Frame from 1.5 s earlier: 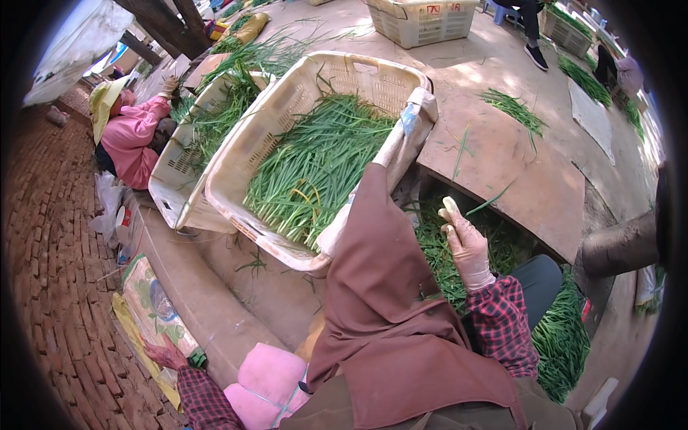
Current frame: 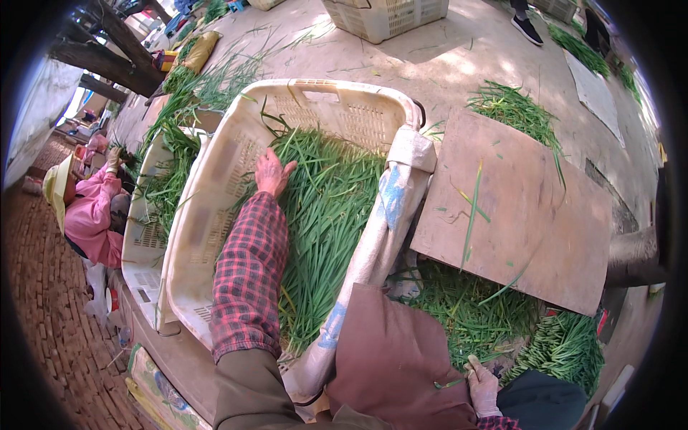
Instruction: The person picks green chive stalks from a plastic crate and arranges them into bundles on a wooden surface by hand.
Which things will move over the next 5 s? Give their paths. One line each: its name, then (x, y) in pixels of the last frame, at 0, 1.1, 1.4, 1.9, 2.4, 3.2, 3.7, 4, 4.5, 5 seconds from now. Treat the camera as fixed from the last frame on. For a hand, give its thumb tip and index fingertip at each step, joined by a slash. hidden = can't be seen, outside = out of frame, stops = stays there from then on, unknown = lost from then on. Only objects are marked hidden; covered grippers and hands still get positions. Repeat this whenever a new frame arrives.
large bunch of green chives: hidden (302, 158) (299, 155) (316, 175) (518, 215) (539, 240) stops
left hand: (290, 161)/(271, 154) (299, 174)/(282, 166) (289, 178)/(277, 169) (294, 192)/(283, 175) (508, 256)/(524, 248) (477, 252)/(479, 230) (464, 251)/(460, 251) (484, 255)/(480, 255) (493, 256)/(491, 259) (507, 294)/(507, 289)
right hand: (473, 371)/(474, 357) (469, 375)/(470, 364) (468, 375)/(469, 363) (483, 355)/(484, 341) (607, 272)/(581, 252) (554, 304)/(551, 290) (580, 368)/(595, 353) (535, 282)/(551, 270) (582, 260)/(578, 261) (549, 288)/(540, 293)

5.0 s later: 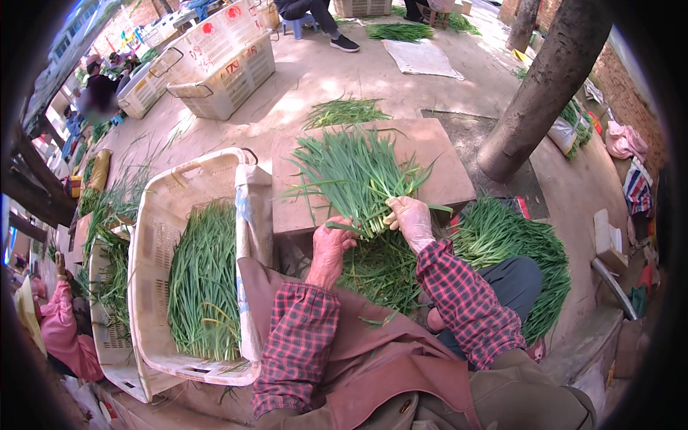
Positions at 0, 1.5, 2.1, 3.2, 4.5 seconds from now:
small bundle of chive stalks: (335, 225) (321, 232) (322, 222) (319, 240) (304, 229)
left hand: (345, 220)/(348, 219) (338, 256)/(335, 248) (336, 239)/(338, 242) (340, 247)/(343, 246) (324, 237)/(333, 239)
right hand: (389, 201)/(389, 210) (383, 220)/(393, 222) (399, 190)/(403, 200) (355, 268)/(360, 267) (380, 217)/(381, 223)

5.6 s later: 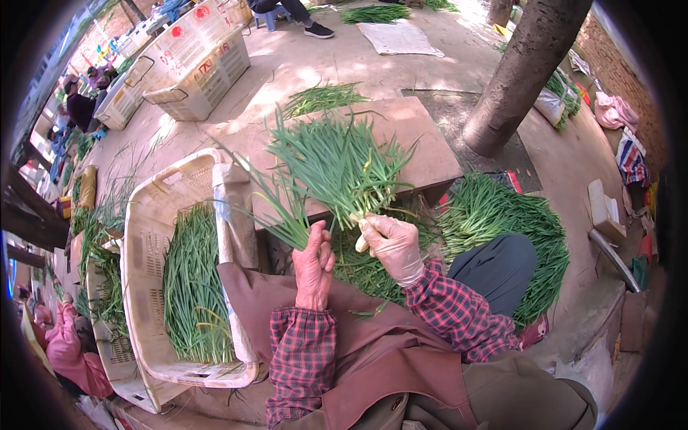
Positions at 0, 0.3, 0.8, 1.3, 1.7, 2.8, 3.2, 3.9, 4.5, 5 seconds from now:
small bundle of chive stalks: (290, 220) (289, 221) (283, 220) (285, 223) (287, 224) (304, 219) (296, 216) (314, 214) (318, 206) (325, 203)
yellowed chive leaf: hidden hidden hidden hidden hidden hidden hidden hidden (314, 164) (322, 149)
left hand: (314, 228)/(321, 225) (312, 228)/(315, 224) (311, 229)/(312, 229) (298, 231)/(304, 229) (314, 228)/(318, 236) (328, 231)/(326, 232) (319, 227)/(322, 233) (336, 231)/(333, 237) (341, 231)/(340, 228) (345, 232)/(344, 231)
right hand: (362, 227)/(362, 223) (339, 253)/(338, 248) (366, 239)/(359, 245) (335, 223)/(348, 230) (343, 234)/(347, 245) (344, 214)/(353, 215) (358, 221)/(349, 223) (343, 239)/(337, 249) (332, 202)/(330, 188) (318, 158)/(325, 161)

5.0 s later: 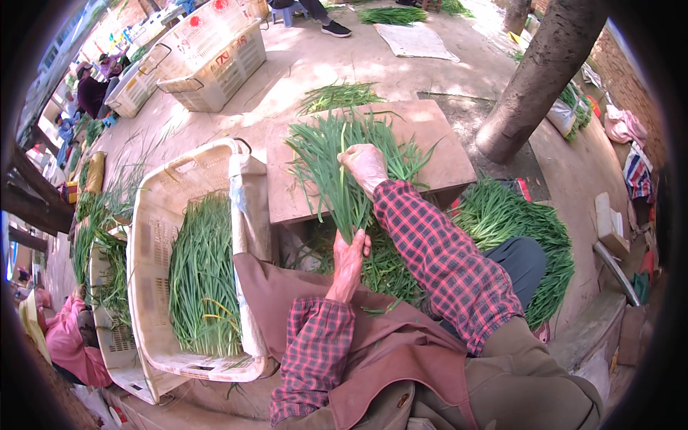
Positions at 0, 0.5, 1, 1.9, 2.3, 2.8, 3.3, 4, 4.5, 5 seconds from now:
small bundle of chive stalks: (344, 199) (342, 202) (331, 201) (283, 208) (284, 209) (307, 204) (317, 207) (312, 205) (311, 206) (317, 204)
yellowed chive leaf: (343, 145) (409, 155) (522, 196) hidden hidden hidden hidden hidden hidden hidden
left hand: (362, 229)/(361, 228) (357, 224)/(361, 227) (346, 225)/(349, 233) (312, 221)/(323, 236) (314, 219)/(327, 231) (337, 219)/(347, 221) (351, 222)/(351, 222) (345, 223)/(344, 221) (342, 222)/(341, 220) (338, 220)/(342, 220)
right hand: (339, 154)/(345, 157) (409, 161)/(394, 164) (492, 220)/(473, 217) (385, 184)/(388, 197) (405, 159)/(409, 167) (373, 217)/(380, 215) (360, 221)/(368, 226) (366, 220)/(368, 224) (395, 244)/(397, 254) (352, 240)/(354, 248)

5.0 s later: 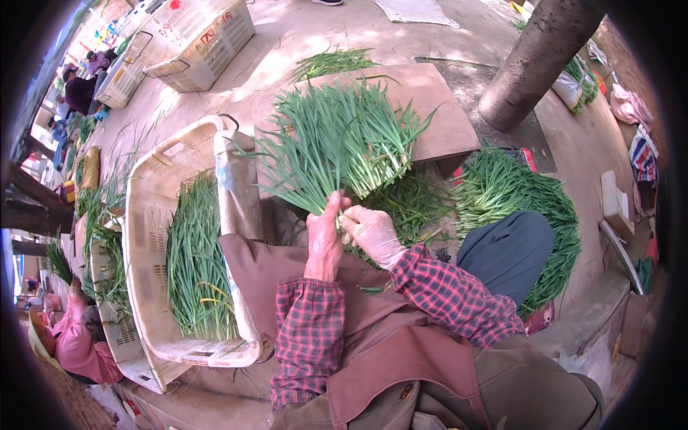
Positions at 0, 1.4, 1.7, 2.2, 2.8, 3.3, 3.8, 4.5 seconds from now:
small bundle of chive stalks: (306, 177) (266, 178) (298, 182) (296, 180) (297, 180) (295, 179) (268, 177) (271, 180)
left hand: (329, 194)/(334, 192) (301, 197)/(309, 200) (331, 202)/(333, 208) (333, 201)/(332, 204) (334, 199)/(334, 196) (333, 198)/(334, 196) (319, 198)/(322, 197) (316, 195)/(316, 204)
right hand: (346, 214)/(348, 222) (357, 193)/(352, 204) (346, 211)/(349, 199) (348, 211)/(351, 197) (339, 185)/(333, 184) (350, 180)/(347, 183) (378, 237)/(379, 234) (367, 168)/(373, 172)

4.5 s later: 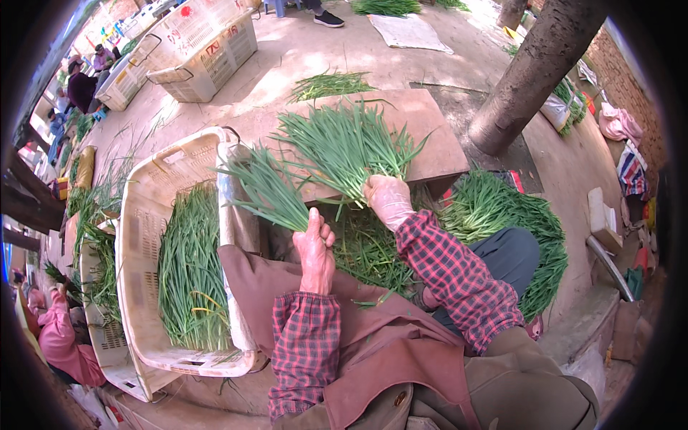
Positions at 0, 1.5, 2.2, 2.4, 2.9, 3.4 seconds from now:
small bundle of chive stalks: (272, 193) (272, 196) (273, 192) (277, 192) (277, 192) (294, 192)
left hand: (314, 210)/(314, 219) (315, 213)/(312, 212) (320, 208)/(317, 208) (322, 209)/(319, 209) (327, 210)/(319, 210) (336, 215)/(332, 210)
right hand: (362, 187)/(368, 192) (359, 205)/(360, 204) (379, 187)/(375, 196) (377, 187)/(375, 195) (389, 139)/(396, 142) (342, 235)/(350, 232)

